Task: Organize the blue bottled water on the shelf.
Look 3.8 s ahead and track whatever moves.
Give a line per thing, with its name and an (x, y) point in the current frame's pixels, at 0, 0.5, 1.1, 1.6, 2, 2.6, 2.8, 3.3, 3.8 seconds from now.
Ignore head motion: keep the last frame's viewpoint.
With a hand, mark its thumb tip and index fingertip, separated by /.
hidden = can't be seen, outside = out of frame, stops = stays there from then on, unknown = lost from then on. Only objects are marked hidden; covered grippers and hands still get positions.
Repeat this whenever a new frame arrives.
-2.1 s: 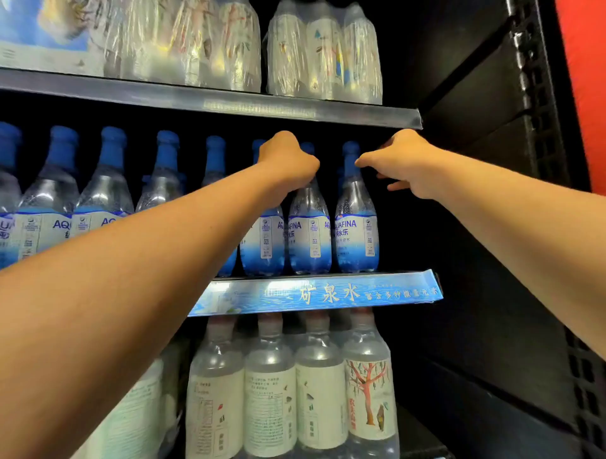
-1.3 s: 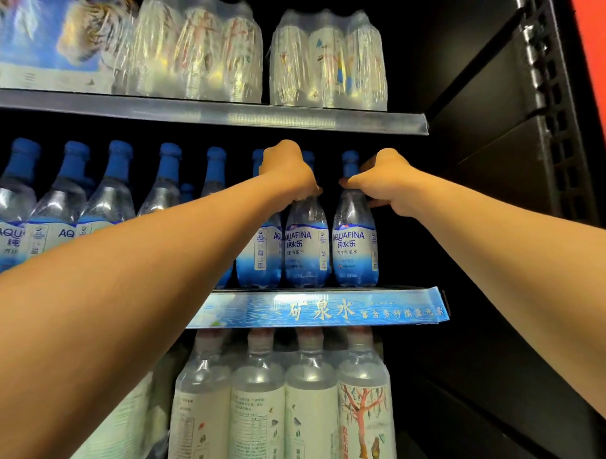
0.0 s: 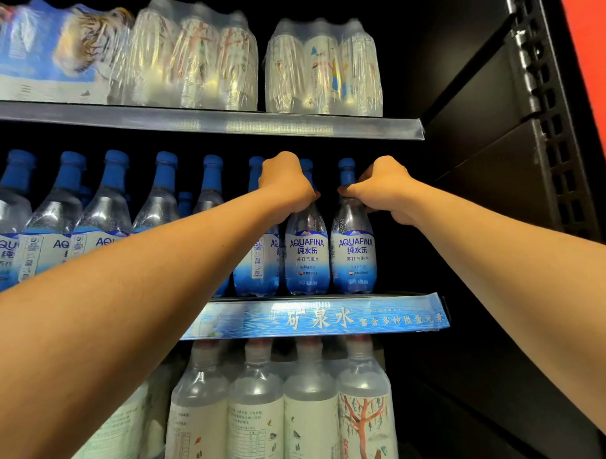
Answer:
blue Aquafina bottle: (352, 240) (352, 241) (345, 257) stops
blue Aquafina bottle: (210, 199) (210, 199) (210, 199) (208, 243) (216, 243) stops
left hand: (321, 194)/(299, 183) (316, 189)/(299, 189) (215, 164)/(209, 168) (217, 185)/(209, 179) (214, 190)/(212, 178) (224, 188)/(212, 180) (220, 193)/(212, 180) (222, 193)/(212, 178) (213, 191)/(213, 176)
right hand: (333, 192)/(350, 191) (335, 189)/(354, 192) (275, 165)/(297, 160) (233, 184)/(261, 186) (240, 192)/(267, 180) (242, 190)/(261, 187) (234, 188)/(265, 184) (240, 188)/(260, 183) (237, 192)/(261, 184)

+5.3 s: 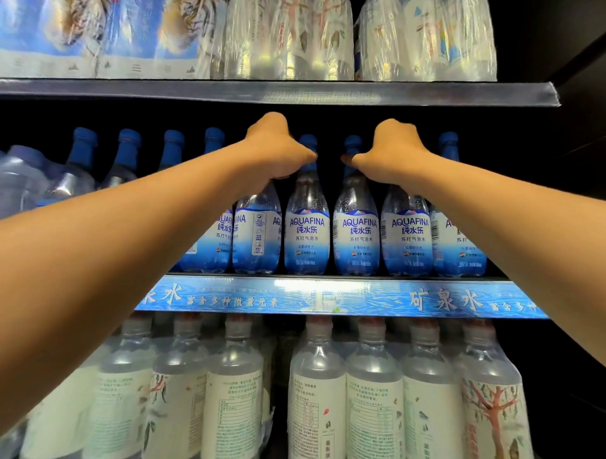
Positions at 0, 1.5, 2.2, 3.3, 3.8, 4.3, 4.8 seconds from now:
blue Aquafina bottle: (257, 224) (256, 220) (257, 222) (257, 223) (255, 223) (249, 234) (249, 234)
blue Aquafina bottle: (211, 239) (204, 221) (202, 222) (208, 222) (207, 221) (203, 229) (203, 229)
left hand: (317, 155)/(300, 154) (228, 165)/(208, 150) (234, 171)/(206, 160) (228, 170)/(214, 156) (231, 172)/(213, 161) (199, 147)/(190, 147) (102, 143)/(90, 143)
right hand: (338, 157)/(370, 159) (239, 170)/(253, 160) (245, 167)/(255, 159) (251, 164)/(258, 158) (248, 166)/(259, 160) (250, 149)/(272, 145) (153, 162)/(184, 154)

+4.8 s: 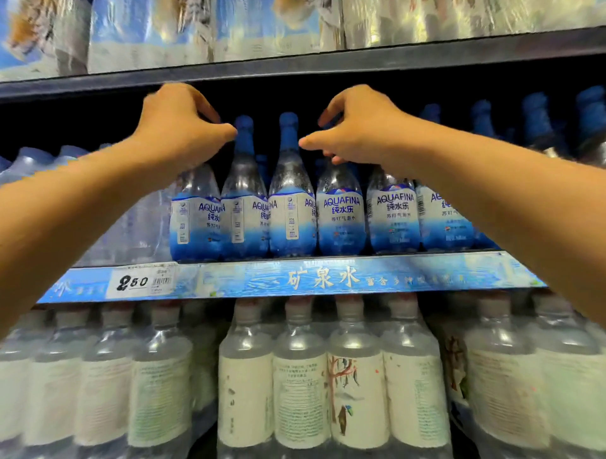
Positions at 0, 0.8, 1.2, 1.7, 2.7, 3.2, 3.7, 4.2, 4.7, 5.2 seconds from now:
blue Aquafina bottle: (244, 206) (228, 206) (229, 208) (235, 209) (242, 210) stops
left hand: (238, 128)/(226, 129) (236, 145)/(237, 139) (257, 151)/(236, 138) (262, 154)/(238, 141) (252, 151)/(237, 149) (183, 135)/(170, 134) (184, 133)/(172, 131) (190, 136)/(177, 134) (194, 137)/(187, 134) (188, 143)/(179, 135)
right hand: (298, 143)/(318, 133) (269, 151)/(293, 140) (277, 154)/(287, 144) (275, 154)/(287, 143) (275, 152)/(293, 147) (183, 129)/(210, 127) (160, 172)/(192, 160) (170, 171)/(193, 156) (173, 176)/(192, 156) (171, 178)/(191, 156)

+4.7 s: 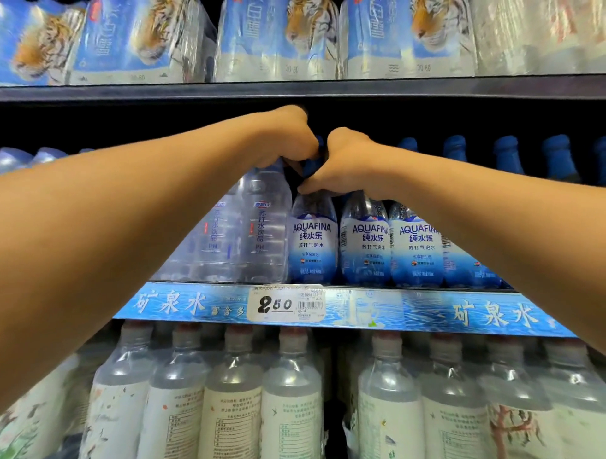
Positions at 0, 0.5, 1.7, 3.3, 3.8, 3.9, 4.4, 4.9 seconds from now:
blue Aquafina bottle: (416, 238) (416, 238) (420, 231) (426, 226) (426, 226) (426, 226) hidden hidden
left hand: (314, 152)/(307, 149) (306, 158)/(305, 149) (371, 161)/(361, 158) (397, 139)/(368, 140) unknown
right hand: (295, 191)/(318, 171) (293, 192)/(320, 171) (393, 174)/(421, 169) (476, 132)/(485, 141) outside/(590, 221) outside/(596, 255) unknown

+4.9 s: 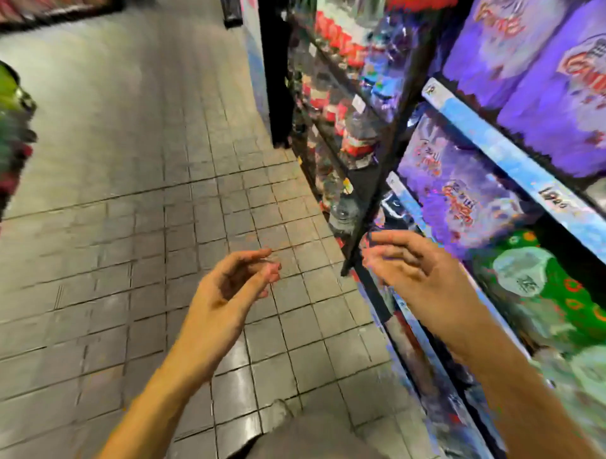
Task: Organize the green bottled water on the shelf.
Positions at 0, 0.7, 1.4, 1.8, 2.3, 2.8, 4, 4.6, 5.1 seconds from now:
left hand: (266, 272)/(274, 256) (181, 257)/(189, 252) (177, 141)/(181, 140) (158, 71)/(164, 75) (211, 30)/(216, 35) (227, 14)/(231, 18) outside outside outside
right hand: (368, 265)/(368, 242) (288, 238)/(288, 227) (239, 112)/(235, 107) (226, 80)/(225, 78) (257, 49)/(261, 53) (269, 20)/(269, 16) outside outside outside

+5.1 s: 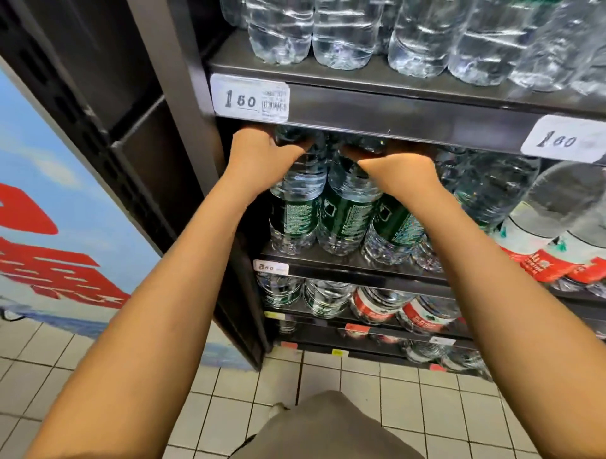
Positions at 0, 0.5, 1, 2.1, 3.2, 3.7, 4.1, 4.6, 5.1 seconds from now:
green-label water bottle: (348, 199) (355, 201) (355, 198) (353, 200) (354, 200) (354, 201) (358, 210) (364, 222) (364, 222)
left hand: (302, 145)/(272, 158) (313, 148)/(290, 140) (327, 144)/(299, 135) (321, 155)/(287, 159) (319, 150)/(292, 142) (324, 146)/(274, 151) (314, 152)/(287, 156) (328, 168)/(297, 151) (461, 184)/(424, 183)
right hand: (349, 162)/(368, 157) (357, 146)/(366, 154) (357, 146)/(363, 145) (342, 160)/(367, 159) (402, 170)/(341, 160) (354, 165)/(380, 183) unknown

